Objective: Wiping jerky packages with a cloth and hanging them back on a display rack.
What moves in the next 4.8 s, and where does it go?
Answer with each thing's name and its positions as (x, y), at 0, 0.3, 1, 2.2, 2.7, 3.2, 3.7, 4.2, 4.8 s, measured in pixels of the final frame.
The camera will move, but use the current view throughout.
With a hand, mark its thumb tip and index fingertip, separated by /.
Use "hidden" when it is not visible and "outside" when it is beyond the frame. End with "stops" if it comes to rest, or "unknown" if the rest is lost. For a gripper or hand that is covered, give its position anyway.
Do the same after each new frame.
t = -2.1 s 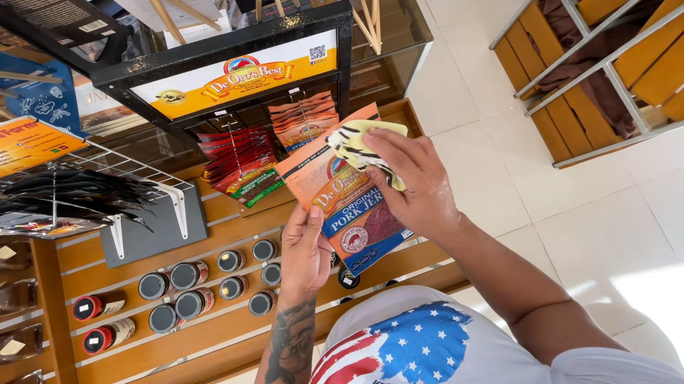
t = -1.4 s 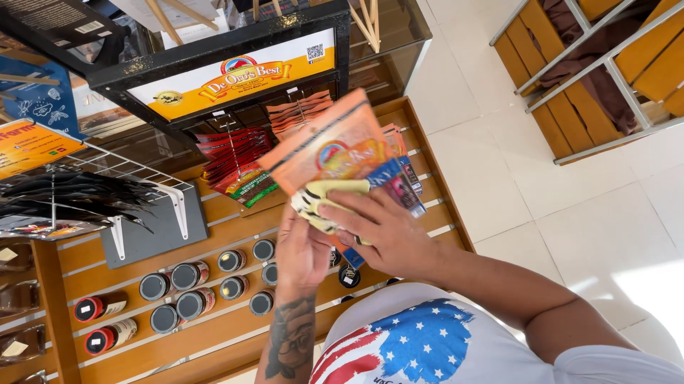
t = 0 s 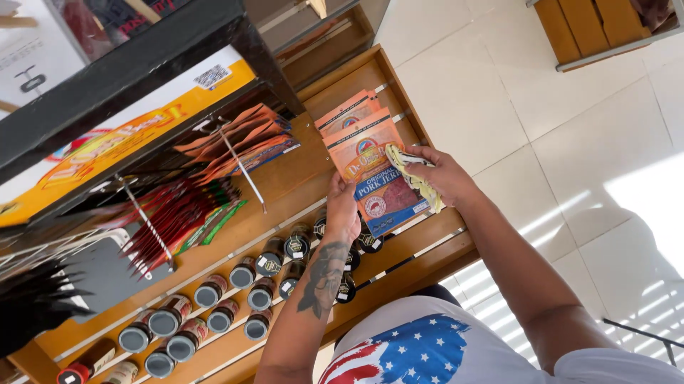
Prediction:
yellow cloth with black stripes: (414, 176) (403, 152) (336, 160) (311, 221) (314, 256) (211, 340) (221, 296) (270, 264) (268, 335)
orange and blue pork jerky package: (377, 174) (374, 149) (346, 146) stops
orange and blue pork jerky package: (248, 153) (248, 153) (248, 153) (276, 220) (259, 276) (301, 258) (289, 285) (230, 298) (227, 281)
left hand: (352, 178)/(343, 168) (362, 153)/(339, 148) (281, 179)/(259, 179) (248, 221)/(254, 216) (229, 268)/(237, 251) (291, 290)/(277, 255) (282, 298)/(268, 258) (164, 318)/(215, 256) (145, 317)/(203, 253)
right hand: (407, 169)/(409, 149) (398, 143)/(401, 129) (344, 163)/(332, 134) (305, 213)/(305, 192) (314, 255)/(289, 213) (260, 357)/(220, 369) (263, 310)/(224, 319) (296, 286)/(265, 285) (308, 347)/(278, 364)

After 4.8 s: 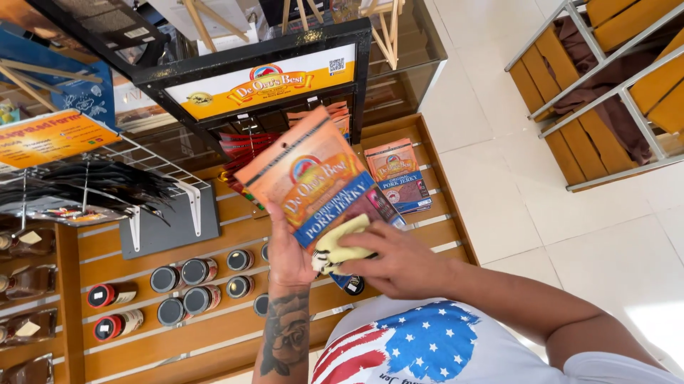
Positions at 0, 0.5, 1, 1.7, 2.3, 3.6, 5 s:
yellow cloth with black stripes: (340, 245) (343, 193) (356, 155) (354, 200) (343, 202) (322, 184) (372, 183)
orange and blue pork jerky package: (324, 197) (328, 207) (357, 222) (315, 195) (323, 197) (356, 213) (332, 185)
left hand: (262, 205)/(306, 185) (267, 212)/(316, 188) (301, 213)/(349, 199) (247, 208)/(297, 177) (263, 208)/(313, 179) (333, 225)/(340, 208) (339, 209)/(301, 174)
right hand: (364, 268)/(342, 268) (361, 220)/(335, 205) (364, 188)/(342, 166) (369, 229)/(344, 218) (355, 233)/(330, 221) (339, 224)/(314, 218) (378, 208)/(365, 186)

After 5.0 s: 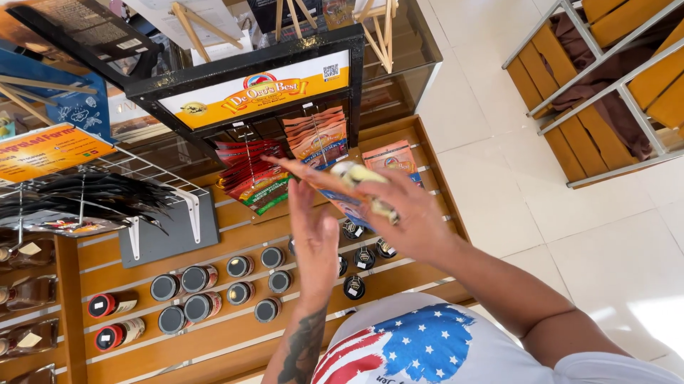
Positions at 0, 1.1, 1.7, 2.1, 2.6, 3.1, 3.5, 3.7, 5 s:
yellow cloth with black stripes: (363, 183) (327, 177) (336, 201) (345, 212) (355, 204) (433, 198) (468, 195) (467, 181) (382, 171)
orange and blue pork jerky package: (326, 188) (338, 214) (314, 199) (307, 196) (329, 195) (399, 202) (433, 197) (436, 188) (401, 178)
left hand: (332, 211)/(294, 177) (351, 258)/(343, 233) (294, 219)/(314, 195) (285, 217)/(303, 194) (295, 218)/(339, 191) (377, 215)/(357, 199) (407, 210)/(397, 200) (416, 197)/(404, 190) (342, 192)/(313, 188)
right hand: (371, 208)/(356, 187) (344, 209)/(327, 180) (350, 233)/(334, 212) (357, 241)/(342, 224) (338, 260)/(337, 194) (413, 201)/(409, 195) (458, 192)/(458, 193) (458, 182)/(459, 182) (384, 177)/(384, 149)

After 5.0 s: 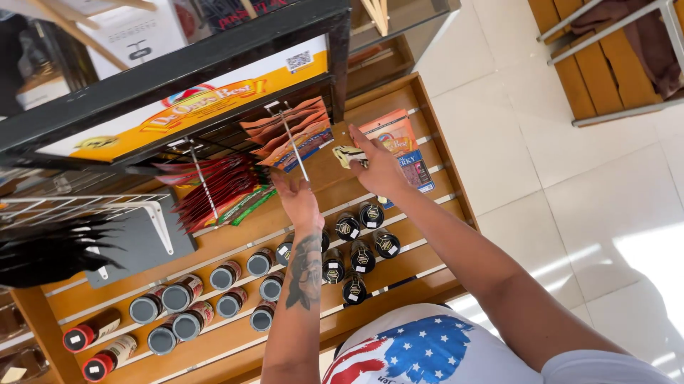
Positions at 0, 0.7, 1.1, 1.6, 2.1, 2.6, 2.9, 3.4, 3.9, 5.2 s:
yellow cloth with black stripes: (348, 157) (338, 176) (339, 199) (268, 236) (256, 208) (269, 225) (298, 202) (291, 268) (312, 278) (246, 310)
orange and blue pork jerky package: (298, 146) (292, 178) (287, 214) (292, 236) (302, 258) (290, 253) (280, 253) (276, 235) (249, 244) (314, 261)
left hand: (304, 178)/(268, 174) (279, 185)/(271, 178) (274, 214)/(273, 203) (276, 237)/(267, 216) (289, 249)/(276, 225) (255, 246)/(258, 220) (232, 252)/(244, 221) (221, 245)/(233, 215) (191, 258)/(204, 222) (322, 274)/(309, 252)
right hand: (351, 164)/(349, 128) (331, 173)/(323, 148) (337, 195)/(328, 172) (291, 263)/(261, 253) (286, 228)/(247, 225) (294, 249)/(259, 245) (321, 228)/(287, 220) (315, 293)/(282, 293) (345, 295)/(313, 304) (295, 335)/(254, 318)

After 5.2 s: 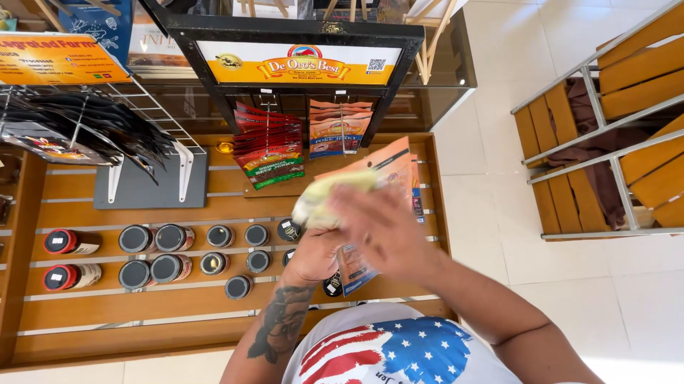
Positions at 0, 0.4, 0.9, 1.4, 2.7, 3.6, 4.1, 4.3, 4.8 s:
yellow cloth with black stripes: (326, 199) (331, 198) (374, 166) (369, 180) (413, 244) (438, 234) (415, 176) (383, 169) (376, 182)
orange and blue pork jerky package: (361, 213) (363, 210) (336, 198) (322, 186) (392, 205) (412, 204) (410, 185) stops
orange and blue pork jerky package: (338, 135) (338, 135) (338, 135) (338, 135) (338, 135) (338, 135) (338, 135) (338, 135) (388, 98)
left hand: (351, 241)/(350, 215) (349, 237)/(355, 221) (299, 195)/(325, 175) (289, 190)/(322, 165) (384, 216)/(365, 185) (400, 219)/(384, 210) (347, 189)/(322, 179) (338, 183)/(307, 168) (323, 187)/(323, 183)
right hand: (354, 237)/(330, 207) (347, 237)/(326, 211) (378, 193)/(371, 164) (373, 215)/(359, 192) (406, 237)/(408, 200) (431, 221)/(432, 212) (409, 189)/(406, 168) (380, 181)/(381, 155) (370, 184)/(377, 151)

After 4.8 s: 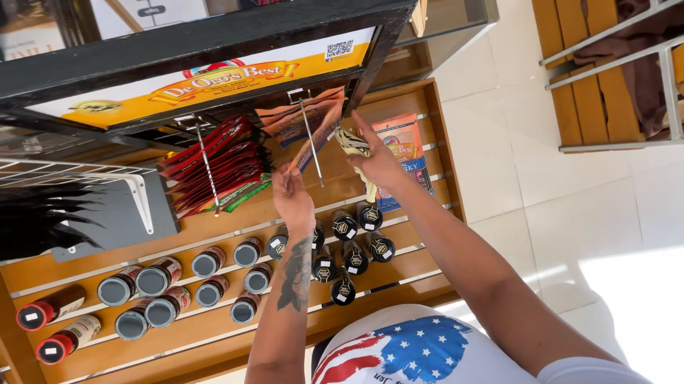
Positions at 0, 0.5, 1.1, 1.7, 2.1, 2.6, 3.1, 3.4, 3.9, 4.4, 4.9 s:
yellow cloth with black stripes: (357, 155) (393, 215) (387, 191) (261, 258) (310, 257) (320, 272) (409, 223) (304, 273) (282, 291) (344, 202) (379, 220)
orange and blue pork jerky package: (318, 139) (327, 307) outside outside outside (268, 349) hidden hidden outside outside outside
left hand: (295, 170)/(294, 164) (286, 211)/(289, 198) (273, 229)/(278, 209) (296, 239)/(301, 213) (259, 225)/(260, 197) (219, 224)/(216, 196) (287, 237)/(267, 203) (255, 261)/(328, 239) (318, 262)/(326, 235) (292, 247)/(283, 215) (234, 230)/(250, 193)
right hand: (349, 158)/(352, 113) (361, 191)/(352, 180) (390, 209)/(398, 148) (282, 291)/(241, 289) (320, 295)/(290, 286) (345, 301)/(316, 301) (363, 241)/(365, 206) (312, 325)/(287, 297) (316, 307)/(269, 304) (361, 240)/(333, 224) (380, 254)/(364, 238)

